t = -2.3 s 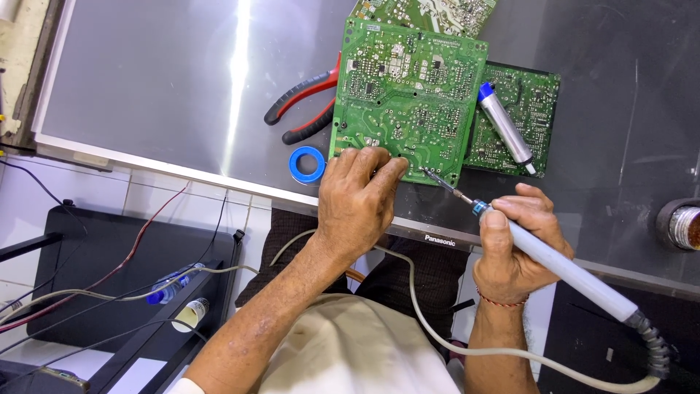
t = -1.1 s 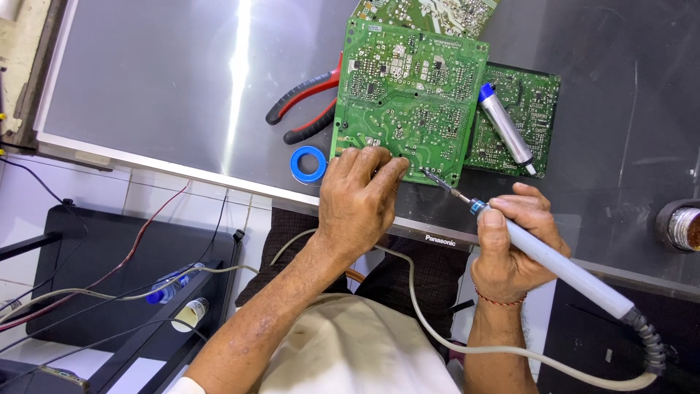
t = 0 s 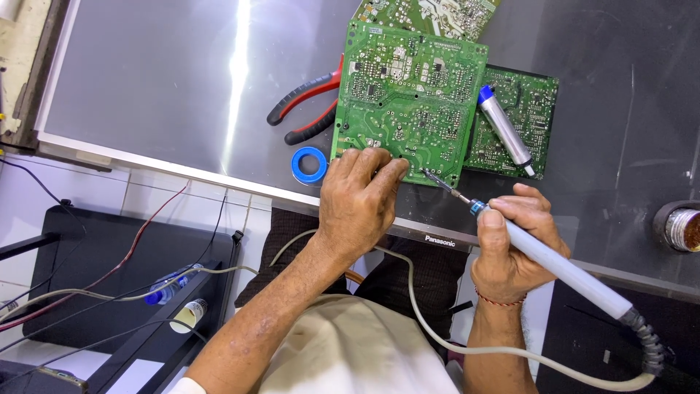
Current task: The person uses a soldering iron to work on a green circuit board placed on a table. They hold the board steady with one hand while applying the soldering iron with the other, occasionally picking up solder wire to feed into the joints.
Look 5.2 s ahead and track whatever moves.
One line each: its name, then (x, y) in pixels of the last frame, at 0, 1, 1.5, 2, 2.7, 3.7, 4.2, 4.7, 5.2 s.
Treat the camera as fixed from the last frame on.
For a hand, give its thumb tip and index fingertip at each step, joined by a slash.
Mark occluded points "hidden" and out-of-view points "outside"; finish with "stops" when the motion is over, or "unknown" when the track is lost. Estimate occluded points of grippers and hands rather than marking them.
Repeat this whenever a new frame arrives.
right hand: (489, 209)/(495, 209) (489, 209)/(494, 209) (490, 209)/(494, 209) (489, 208)/(495, 208) (489, 209)/(495, 209) (489, 209)/(495, 209) (489, 222)/(494, 219) stops

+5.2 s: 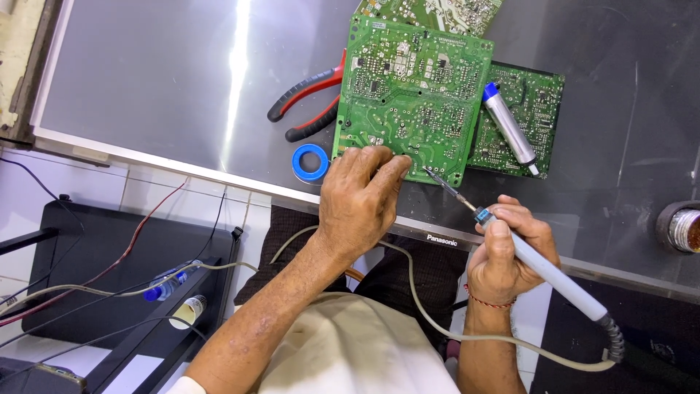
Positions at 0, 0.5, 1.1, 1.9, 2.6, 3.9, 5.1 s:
soldering iron with grey-blue handle: (536, 262) (536, 262) (535, 262) (567, 270) (570, 275) (566, 254) (563, 255)
solder wire on blue spool: (310, 162) (310, 162) (310, 162) (312, 165) (317, 174) stops
left hand: (401, 167)/(407, 166) (400, 167)/(407, 165) (401, 167)/(407, 165) (407, 176)/(406, 174) (426, 171)/(419, 161) (428, 187)/(423, 188) (426, 185)/(421, 188)
right hand: (494, 224)/(498, 222) (494, 224)/(498, 222) (493, 223)/(497, 221) (538, 235)/(536, 228) (531, 232)/(532, 227) (528, 223)/(527, 223) (526, 223)/(528, 223)

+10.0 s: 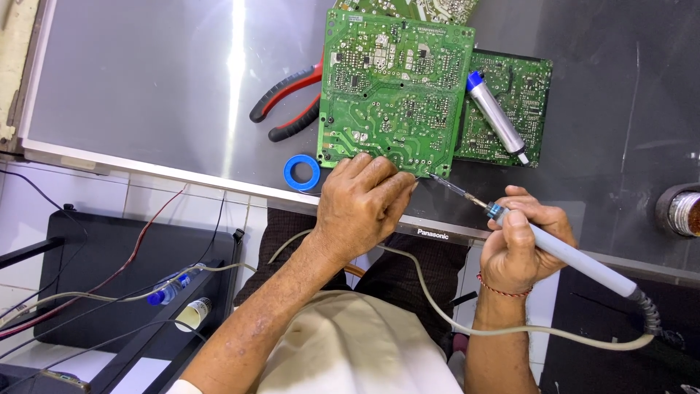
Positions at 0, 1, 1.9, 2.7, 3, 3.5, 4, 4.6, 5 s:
left hand: (413, 182)/(410, 180) (410, 181)/(406, 180) (407, 178)/(405, 175) (411, 179)/(407, 177) (411, 179)/(407, 178) (413, 179)/(408, 177) (410, 168)/(409, 164) (405, 150)/(416, 157) (407, 155)/(416, 159)

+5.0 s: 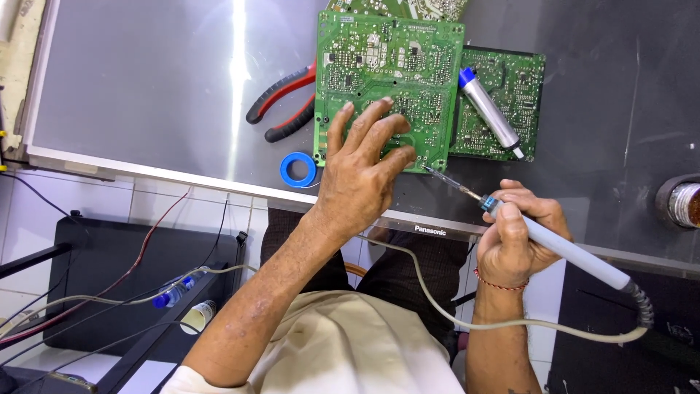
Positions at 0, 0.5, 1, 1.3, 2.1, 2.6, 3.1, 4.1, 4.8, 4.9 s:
left hand: (400, 153)/(408, 157) (409, 157)/(409, 160) (413, 158)/(409, 161) (413, 159)/(409, 161) (413, 159)/(408, 161) (411, 158)/(409, 158) (412, 158)/(408, 158) (406, 155)/(410, 160) stops

